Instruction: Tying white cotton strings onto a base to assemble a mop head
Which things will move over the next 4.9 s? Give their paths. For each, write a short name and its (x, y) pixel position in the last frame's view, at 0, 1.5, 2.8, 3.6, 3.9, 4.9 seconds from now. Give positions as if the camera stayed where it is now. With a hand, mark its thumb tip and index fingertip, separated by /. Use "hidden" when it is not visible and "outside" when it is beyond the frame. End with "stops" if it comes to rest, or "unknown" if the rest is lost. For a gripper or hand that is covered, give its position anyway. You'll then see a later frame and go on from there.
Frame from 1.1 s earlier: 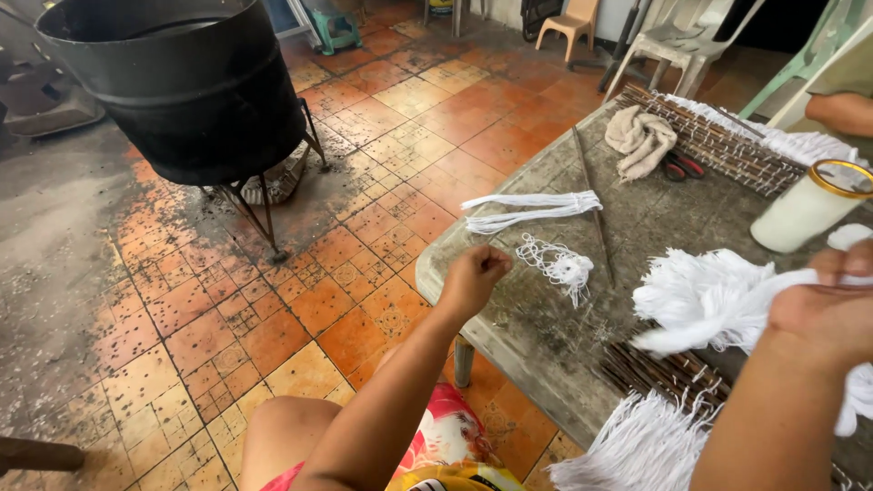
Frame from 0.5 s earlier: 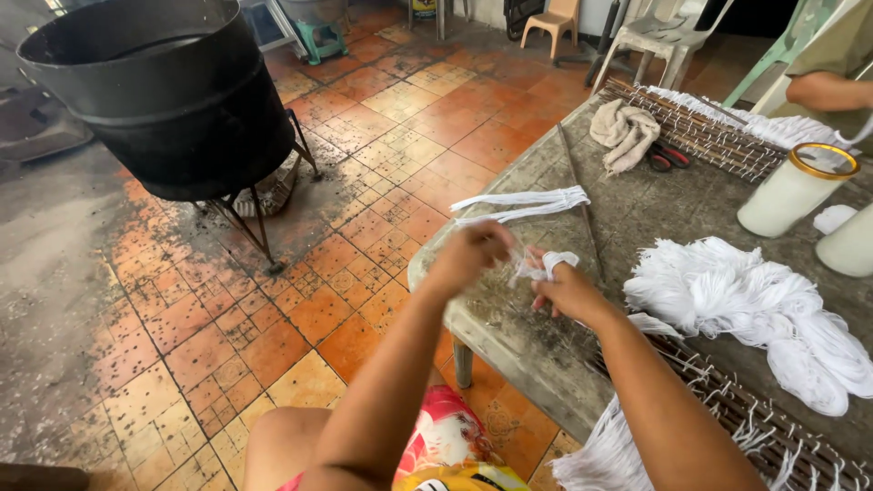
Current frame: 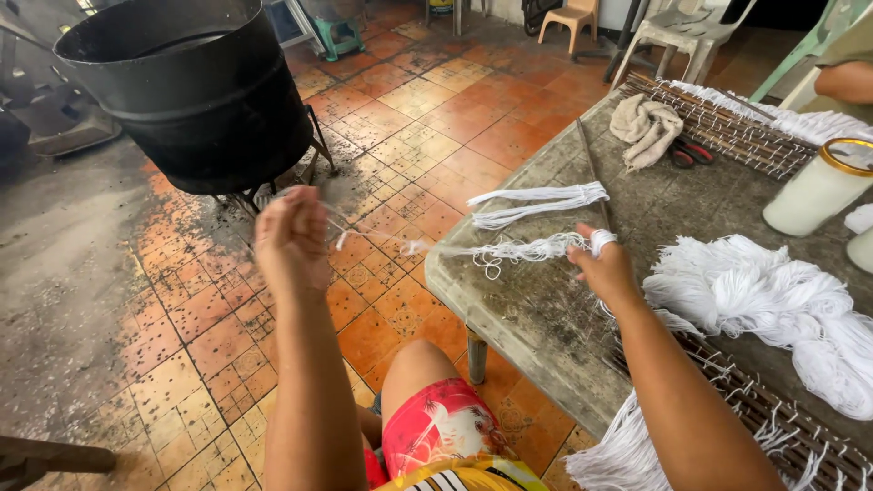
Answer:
folded bundle of white strings: (600, 243) (620, 238) (572, 295) (587, 294) (601, 280) (600, 284)
single white string: (368, 235) (341, 221) (523, 262) (564, 248) (540, 256) (540, 267)
small tangle of white string: (521, 251) (599, 231) stops
left hand: (288, 202)/(290, 206) (305, 132)/(307, 140) (472, 188)/(468, 185) (567, 258)/(570, 259) (511, 260)/(505, 266) (485, 276)/(478, 273)
right hand: (572, 254)/(583, 230) (585, 235)/(592, 224) (541, 279)/(538, 276) (579, 240)/(578, 243) (623, 234)/(620, 241) (635, 232)/(632, 238)

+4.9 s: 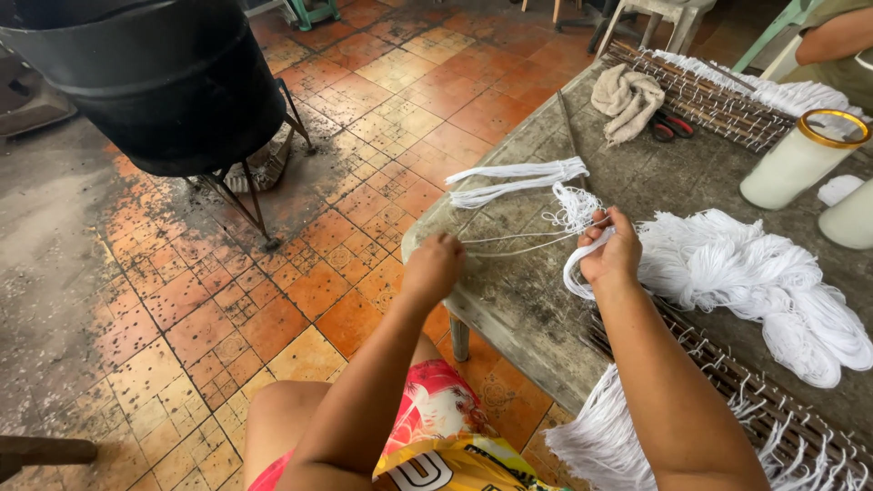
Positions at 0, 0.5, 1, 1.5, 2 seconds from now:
folded bundle of white strings: (578, 259) (567, 257) (573, 252) (519, 266) (538, 255)
single white string: (518, 244) (496, 240) (476, 224) hidden hidden
left hand: (464, 254)/(456, 252) (434, 238)/(429, 237) (380, 238)/(378, 246) (475, 243)/(492, 239) (490, 268)/(488, 265)
right hand: (612, 206)/(609, 212) (568, 209)/(570, 215) (570, 206)/(573, 203) (484, 284)/(491, 280) (501, 264)/(498, 261)

